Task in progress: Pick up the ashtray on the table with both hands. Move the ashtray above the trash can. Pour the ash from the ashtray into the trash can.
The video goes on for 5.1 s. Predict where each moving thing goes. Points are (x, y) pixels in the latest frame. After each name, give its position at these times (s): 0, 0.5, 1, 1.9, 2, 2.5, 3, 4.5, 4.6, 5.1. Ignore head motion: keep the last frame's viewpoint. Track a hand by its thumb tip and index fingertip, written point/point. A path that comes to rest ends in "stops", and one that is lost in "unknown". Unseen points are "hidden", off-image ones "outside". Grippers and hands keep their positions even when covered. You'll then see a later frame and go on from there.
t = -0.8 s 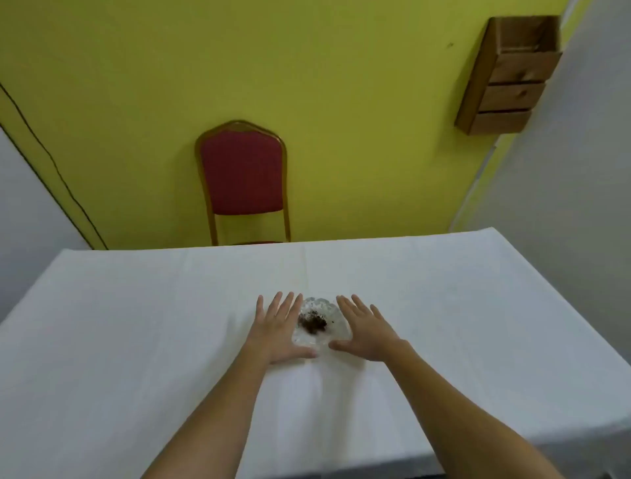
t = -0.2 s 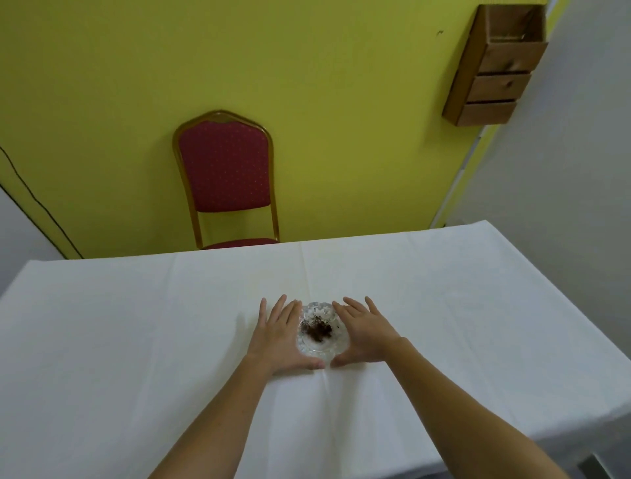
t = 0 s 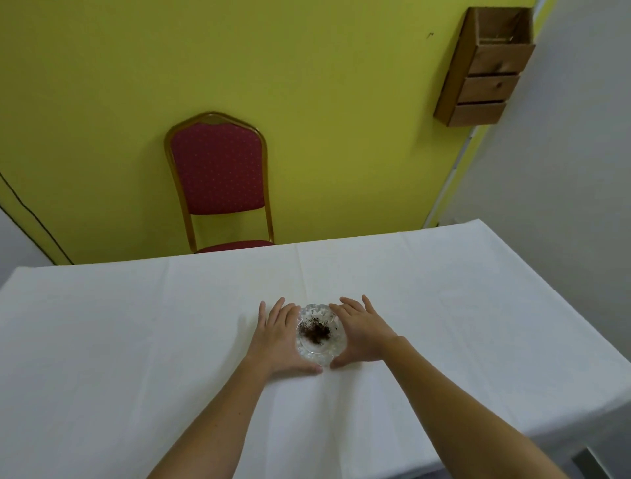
round glass ashtray: (319, 333) (363, 330) (600, 407) outside outside outside outside outside outside outside
left hand: (324, 366)/(297, 302) (364, 365)/(341, 295) (600, 456)/(581, 354) outside outside outside outside outside outside outside
right hand: (328, 364)/(331, 301) (370, 364)/(377, 296) (609, 454)/outside outside outside outside outside outside outside outside

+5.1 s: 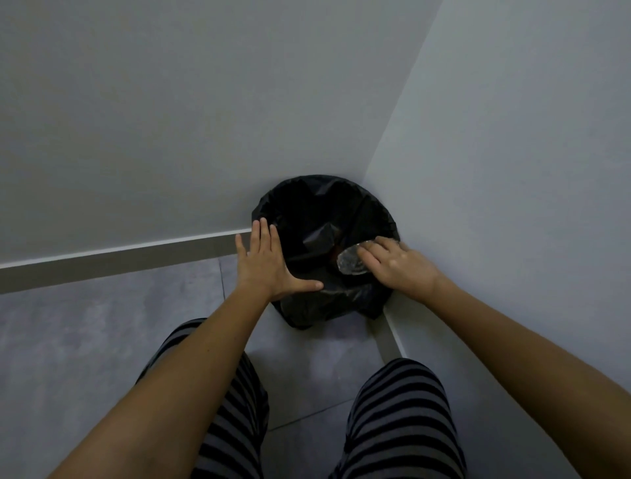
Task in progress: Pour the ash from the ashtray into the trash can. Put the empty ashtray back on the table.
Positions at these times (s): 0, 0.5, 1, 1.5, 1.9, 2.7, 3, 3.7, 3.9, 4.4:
round glass ashtray: (357, 260) (356, 269) (355, 267) (354, 272) (360, 245) (349, 176) (305, 6) hidden hidden hidden
left hand: (321, 285)/(270, 223) (320, 285)/(285, 222) (321, 284)/(289, 225) (320, 283)/(287, 224) (324, 286)/(292, 218) (349, 219)/(319, 136) (308, 93)/outside unknown
right hand: (375, 257)/(364, 248) (373, 258)/(364, 252) (372, 261)/(364, 257) (381, 256)/(372, 254) (374, 237)/(375, 228) (367, 226)/(366, 144) (336, 88)/outside unknown

